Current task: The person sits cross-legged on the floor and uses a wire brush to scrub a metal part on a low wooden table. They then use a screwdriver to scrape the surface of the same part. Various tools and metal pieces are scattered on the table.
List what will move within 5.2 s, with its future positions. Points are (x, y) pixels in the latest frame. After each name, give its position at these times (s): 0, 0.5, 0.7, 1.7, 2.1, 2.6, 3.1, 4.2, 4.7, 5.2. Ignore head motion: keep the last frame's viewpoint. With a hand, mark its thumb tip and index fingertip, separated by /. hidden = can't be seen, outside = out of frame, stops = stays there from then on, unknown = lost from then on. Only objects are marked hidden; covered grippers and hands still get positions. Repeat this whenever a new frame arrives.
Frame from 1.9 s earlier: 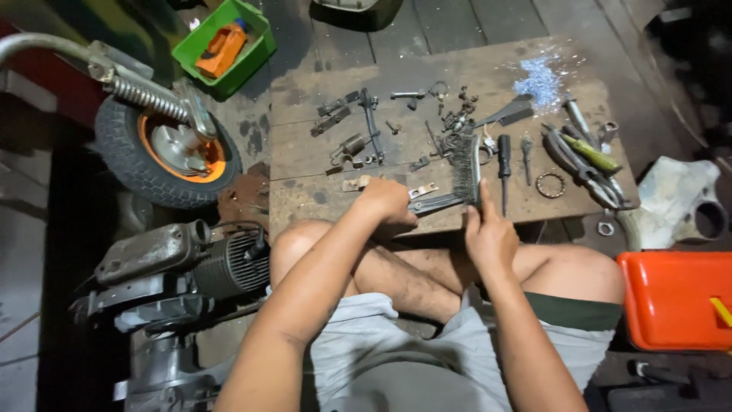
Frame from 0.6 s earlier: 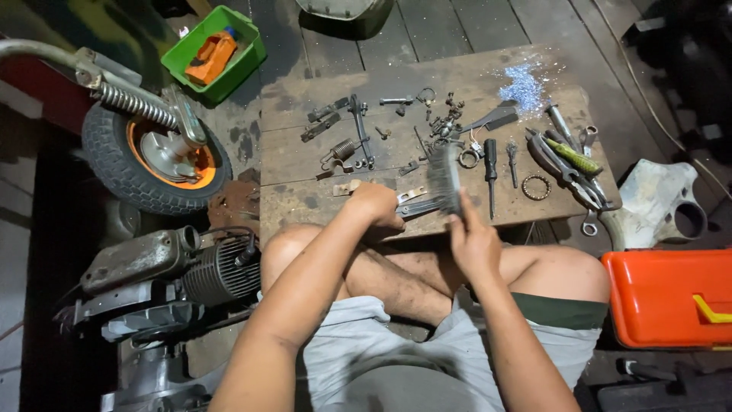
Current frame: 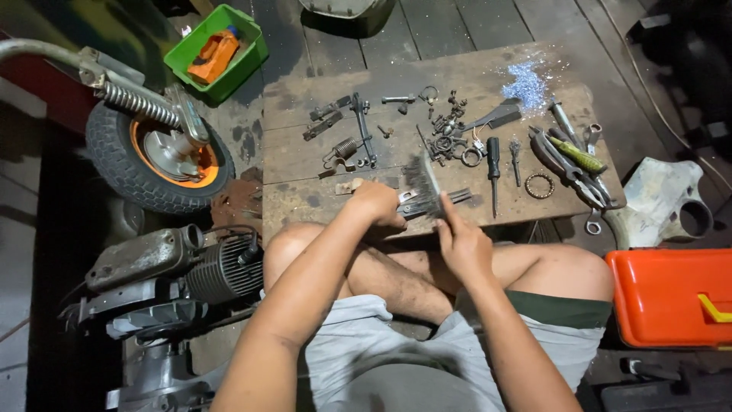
wire brush: (429, 190) (432, 188) (471, 182) (472, 182) (449, 183) (439, 187) (438, 188) (469, 181) (456, 181) (437, 187)
right hand: (440, 223)/(441, 194) (441, 223)/(443, 193) (474, 214)/(484, 183) (473, 216)/(482, 184) (452, 216)/(457, 186) (446, 220)/(449, 191) (442, 219)/(447, 188) (470, 214)/(482, 184) (458, 217)/(464, 186) (444, 219)/(447, 191)

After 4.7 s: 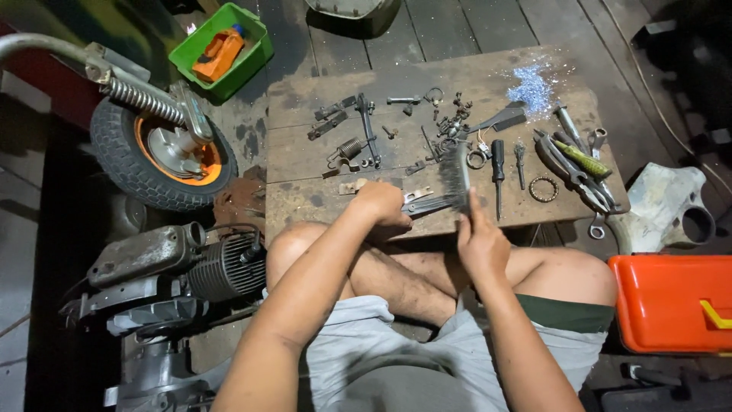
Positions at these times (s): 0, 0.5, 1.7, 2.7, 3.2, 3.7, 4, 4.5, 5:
wire brush: (460, 183) (441, 188) (472, 181) (478, 182) (468, 184) (470, 182) (448, 186) (462, 185) (469, 182)
right hand: (461, 219)/(468, 188) (448, 220)/(451, 192) (473, 215)/(485, 186) (475, 214)/(486, 185) (469, 216)/(477, 186) (471, 215)/(480, 186) (449, 221)/(456, 191) (463, 218)/(470, 188) (467, 216)/(478, 187)

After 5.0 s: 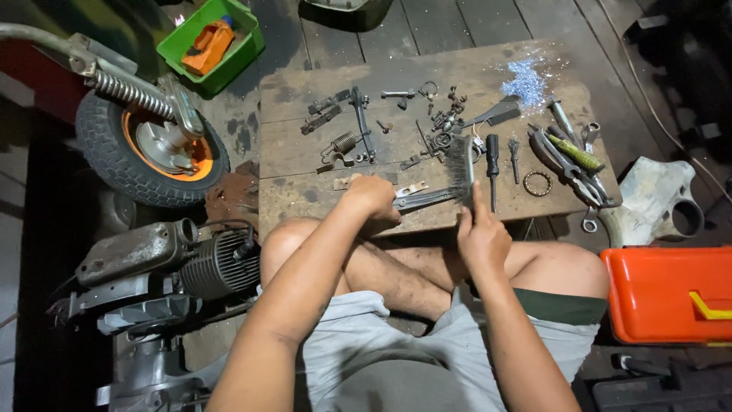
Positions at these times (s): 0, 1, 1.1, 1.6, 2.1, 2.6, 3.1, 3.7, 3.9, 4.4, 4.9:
wire brush: (464, 177) (474, 178) (486, 176) (454, 182) (424, 187) (462, 174) (460, 178) (450, 180) (472, 177) (460, 177) (429, 185)
right hand: (463, 211)/(474, 182) (472, 211)/(482, 182) (483, 208)/(497, 179) (458, 215)/(464, 186) (432, 219)/(435, 190) (458, 209)/(468, 179) (464, 212)/(472, 182) (453, 212)/(460, 182) (469, 210)/(481, 180) (461, 211)/(470, 182) (432, 217)/(438, 188)

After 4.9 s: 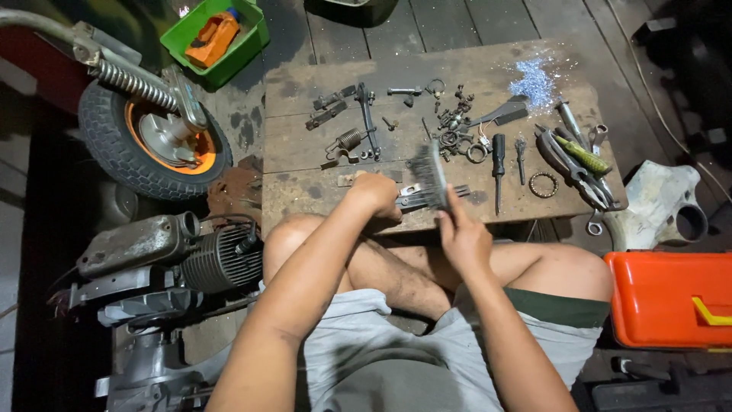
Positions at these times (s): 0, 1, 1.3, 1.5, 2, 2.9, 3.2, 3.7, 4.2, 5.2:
wire brush: (435, 183) (481, 176) (423, 186) (468, 177) (441, 183) (483, 176) (438, 186) (428, 189) (432, 184) (462, 176)
right hand: (437, 216)/(443, 186) (475, 208)/(488, 180) (433, 220)/(437, 190) (466, 209)/(477, 181) (443, 217)/(450, 188) (476, 208)/(491, 180) (442, 217)/(448, 187) (438, 221)/(441, 193) (440, 218)/(445, 188) (461, 209)/(473, 182)

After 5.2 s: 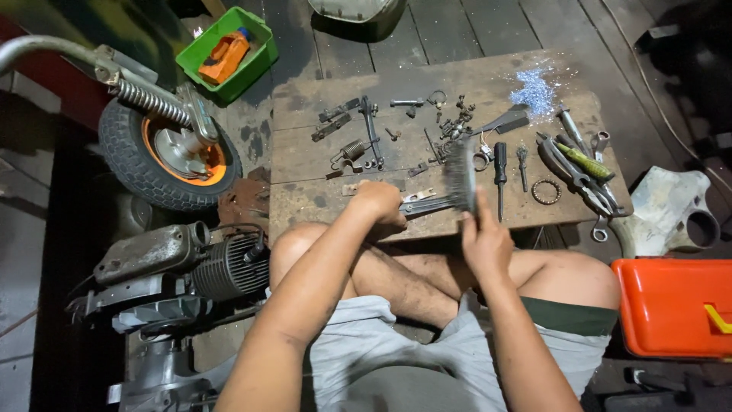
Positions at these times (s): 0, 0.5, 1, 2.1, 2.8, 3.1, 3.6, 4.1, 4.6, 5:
wire brush: (464, 183) (474, 182) (482, 183) (472, 183) (475, 180) (437, 189) (463, 186) stops
left hand: (406, 223)/(392, 212) (407, 224)/(391, 211) (406, 223)/(393, 214) (405, 222)/(392, 213) (405, 220)/(394, 212) (404, 218)/(393, 210) (405, 219)/(393, 212) (406, 219)/(392, 206) (423, 214)/(414, 200) (423, 213)/(420, 198)
right hand: (464, 216)/(475, 189) (472, 215)/(483, 186) (478, 214)/(491, 185) (471, 217)/(481, 187) (470, 215)/(482, 186) (442, 222)/(445, 194) (459, 218)/(471, 187) stops

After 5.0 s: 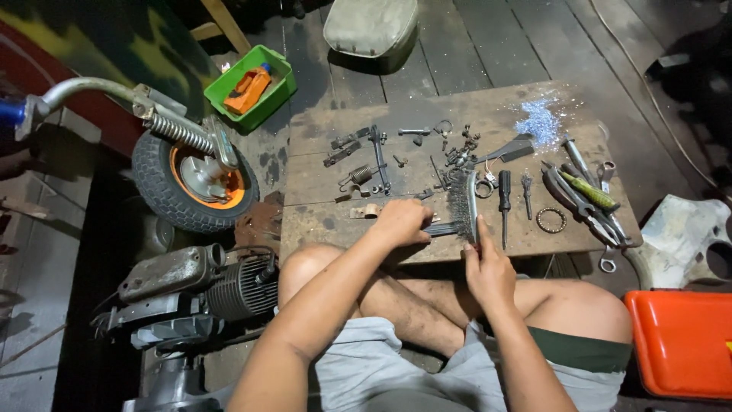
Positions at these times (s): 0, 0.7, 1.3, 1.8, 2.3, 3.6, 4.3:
wire brush: (465, 212) (448, 210) (482, 209) (484, 207) (476, 209) (473, 208) (454, 211)
right hand: (468, 248)/(480, 216) (454, 246)/(460, 214) (480, 244)/(493, 213) (485, 242)/(497, 213) (478, 245)/(489, 214) (473, 243)/(485, 215) (460, 247)/(468, 216)

